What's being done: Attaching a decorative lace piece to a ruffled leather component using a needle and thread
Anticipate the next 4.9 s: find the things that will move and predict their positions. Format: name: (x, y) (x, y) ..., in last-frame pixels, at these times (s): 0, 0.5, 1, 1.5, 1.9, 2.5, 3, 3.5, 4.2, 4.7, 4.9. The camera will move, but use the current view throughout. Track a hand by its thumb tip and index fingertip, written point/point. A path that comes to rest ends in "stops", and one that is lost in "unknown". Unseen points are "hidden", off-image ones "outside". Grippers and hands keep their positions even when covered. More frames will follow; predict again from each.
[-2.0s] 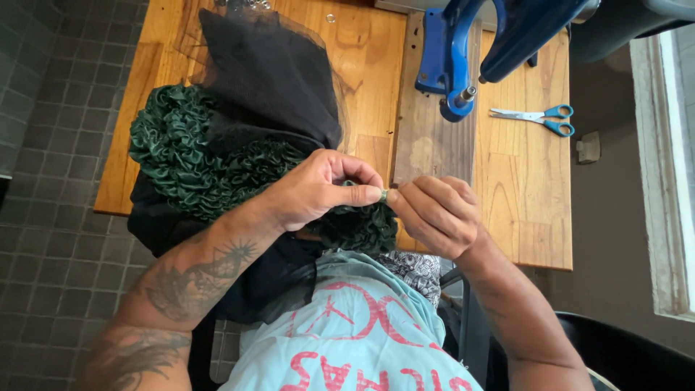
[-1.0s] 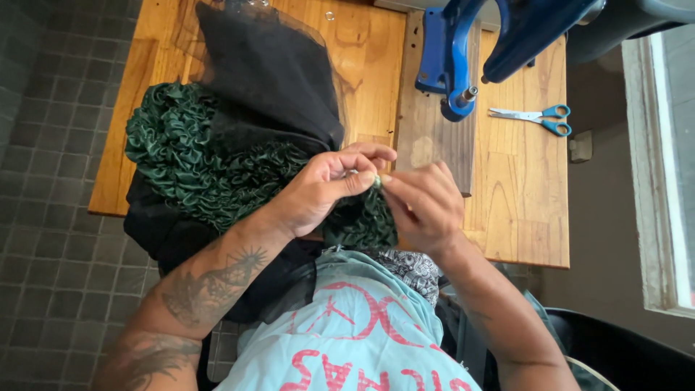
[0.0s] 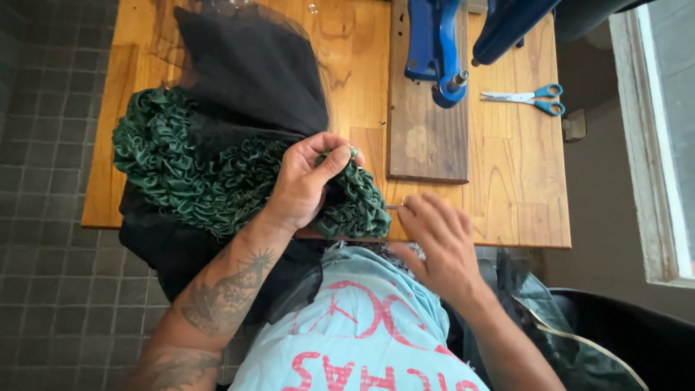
small silver scissors: (397, 206) (397, 260) (397, 336) (380, 212) (371, 193) (372, 189) (374, 189) (367, 184) stops
right hand: (387, 246)/(397, 210) (418, 262)/(423, 268) (411, 322)/(403, 337) (381, 237)/(365, 196) (377, 216)/(360, 193) (383, 203)/(364, 183) (386, 200)/(367, 185) (366, 201)/(359, 176) (361, 203)/(361, 177) (362, 203)/(368, 175) (358, 197)/(368, 171)

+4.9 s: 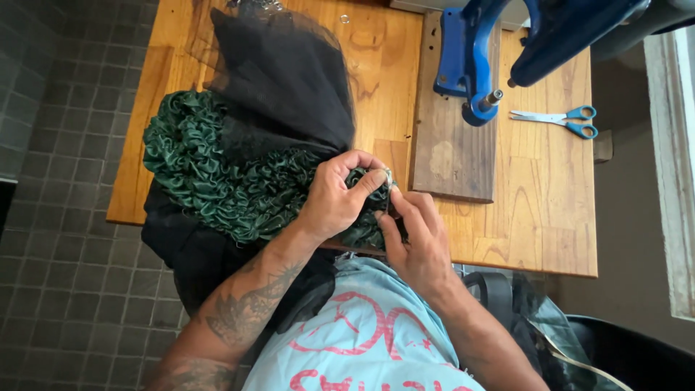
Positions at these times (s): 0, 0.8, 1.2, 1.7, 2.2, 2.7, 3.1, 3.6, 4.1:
small silver scissors: (388, 199) (399, 207) (390, 204) (384, 202) (385, 202) (396, 200) (412, 207) (419, 195) (420, 189)
right hand: (379, 214)/(391, 189) (397, 230)/(393, 200) (390, 225)/(384, 200) (378, 220)/(382, 191) (378, 220)/(383, 191) (399, 220)/(389, 195) (416, 225)/(404, 202) (425, 214)/(412, 198) (428, 208)/(413, 192)

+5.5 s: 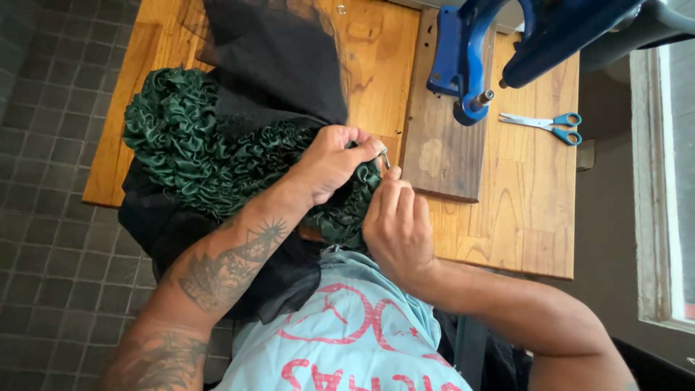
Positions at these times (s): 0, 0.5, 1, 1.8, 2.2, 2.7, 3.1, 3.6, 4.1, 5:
small silver scissors: (387, 162) (409, 178) (392, 203) (392, 186) stops
left hand: (382, 144)/(381, 148) (376, 144)/(378, 148) (382, 150)/(387, 152) (384, 167)/(384, 167) (389, 168)/(388, 174) (392, 182)/(385, 174) (391, 180)/(387, 178) (396, 190)/(392, 195) (386, 187)/(377, 192) (391, 217)/(388, 207)
right hand: (394, 187)/(394, 169) (402, 203)/(409, 177) (401, 217)/(391, 214) (387, 177)/(392, 172) (391, 170)/(397, 172) (392, 178)/(396, 179) (390, 181)/(397, 182) (395, 195)/(400, 196) (389, 192)/(392, 192) (412, 214)/(400, 221)

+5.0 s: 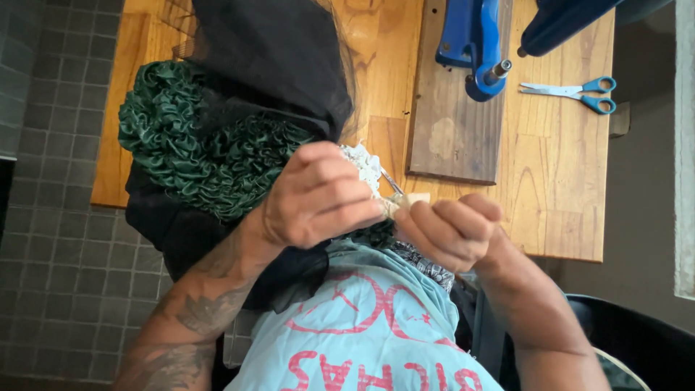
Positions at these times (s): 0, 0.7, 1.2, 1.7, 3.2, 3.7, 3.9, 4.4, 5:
left hand: (388, 217)/(385, 206) (371, 210)/(376, 215) (372, 204)/(378, 209) (379, 201)/(372, 213) (387, 211)/(383, 213) (387, 202)/(385, 193) (388, 199)/(390, 192) (395, 192)/(394, 172) (395, 194)/(394, 193)
right hand: (414, 210)/(401, 217) (393, 211)/(398, 211) (393, 206)/(392, 207) (401, 188)/(402, 200) (397, 208)/(388, 212) (387, 211)/(386, 198) (391, 203)/(390, 198) (397, 188)/(401, 182) (396, 196)/(405, 192)

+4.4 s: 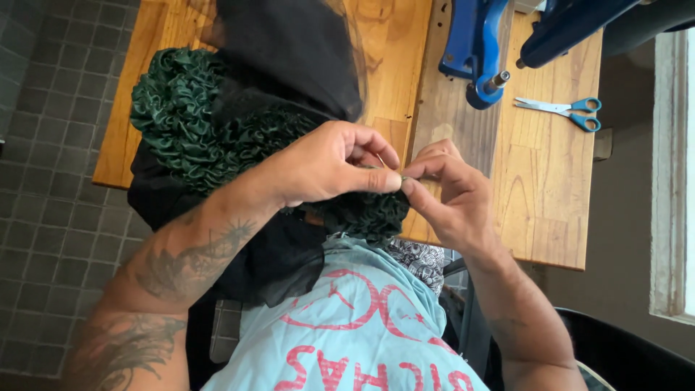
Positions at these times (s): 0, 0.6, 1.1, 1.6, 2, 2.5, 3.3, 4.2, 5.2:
left hand: (399, 184)/(399, 166) (401, 184)/(401, 183) (386, 187)/(387, 198) (387, 195)/(377, 191) (391, 192)/(379, 193) (393, 177)/(379, 175) (394, 176)/(389, 167) (400, 170)/(394, 175) (391, 197)/(385, 203)
right hand: (401, 181)/(404, 176) (400, 189)/(409, 185) (397, 210)/(395, 200) (389, 202)/(389, 190) (392, 203)/(388, 191) (396, 180)/(396, 174) (402, 168)/(407, 159) (399, 180)/(406, 169) (424, 204)/(408, 209)

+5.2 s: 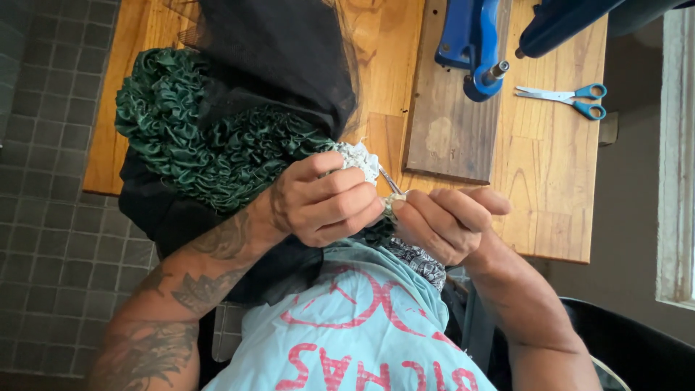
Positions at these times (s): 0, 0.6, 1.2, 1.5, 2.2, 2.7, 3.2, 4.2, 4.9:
green ruffled garment with black tulle and white lace: (243, 144) (242, 151) (241, 151) (244, 153) (245, 157) (246, 158) (239, 160) stops
small silver scissors: (391, 184) (391, 184) (391, 184) hidden hidden hidden (410, 198) (411, 232) (432, 226)
left hand: (384, 201)/(379, 206) (367, 219)/(383, 212) (369, 216)/(380, 210) (384, 202)/(381, 197) (362, 214)/(374, 208) (373, 227)/(384, 222) (362, 209)/(376, 208) (356, 186)/(368, 178) (354, 193)/(368, 182)
right hand: (421, 204)/(404, 209) (406, 221)/(396, 206) (389, 216)/(386, 200) (381, 210)/(386, 192) (376, 202)/(371, 191) (374, 205)/(375, 202) (408, 205)/(421, 189) (414, 258)/(412, 251) (455, 241)/(441, 241)

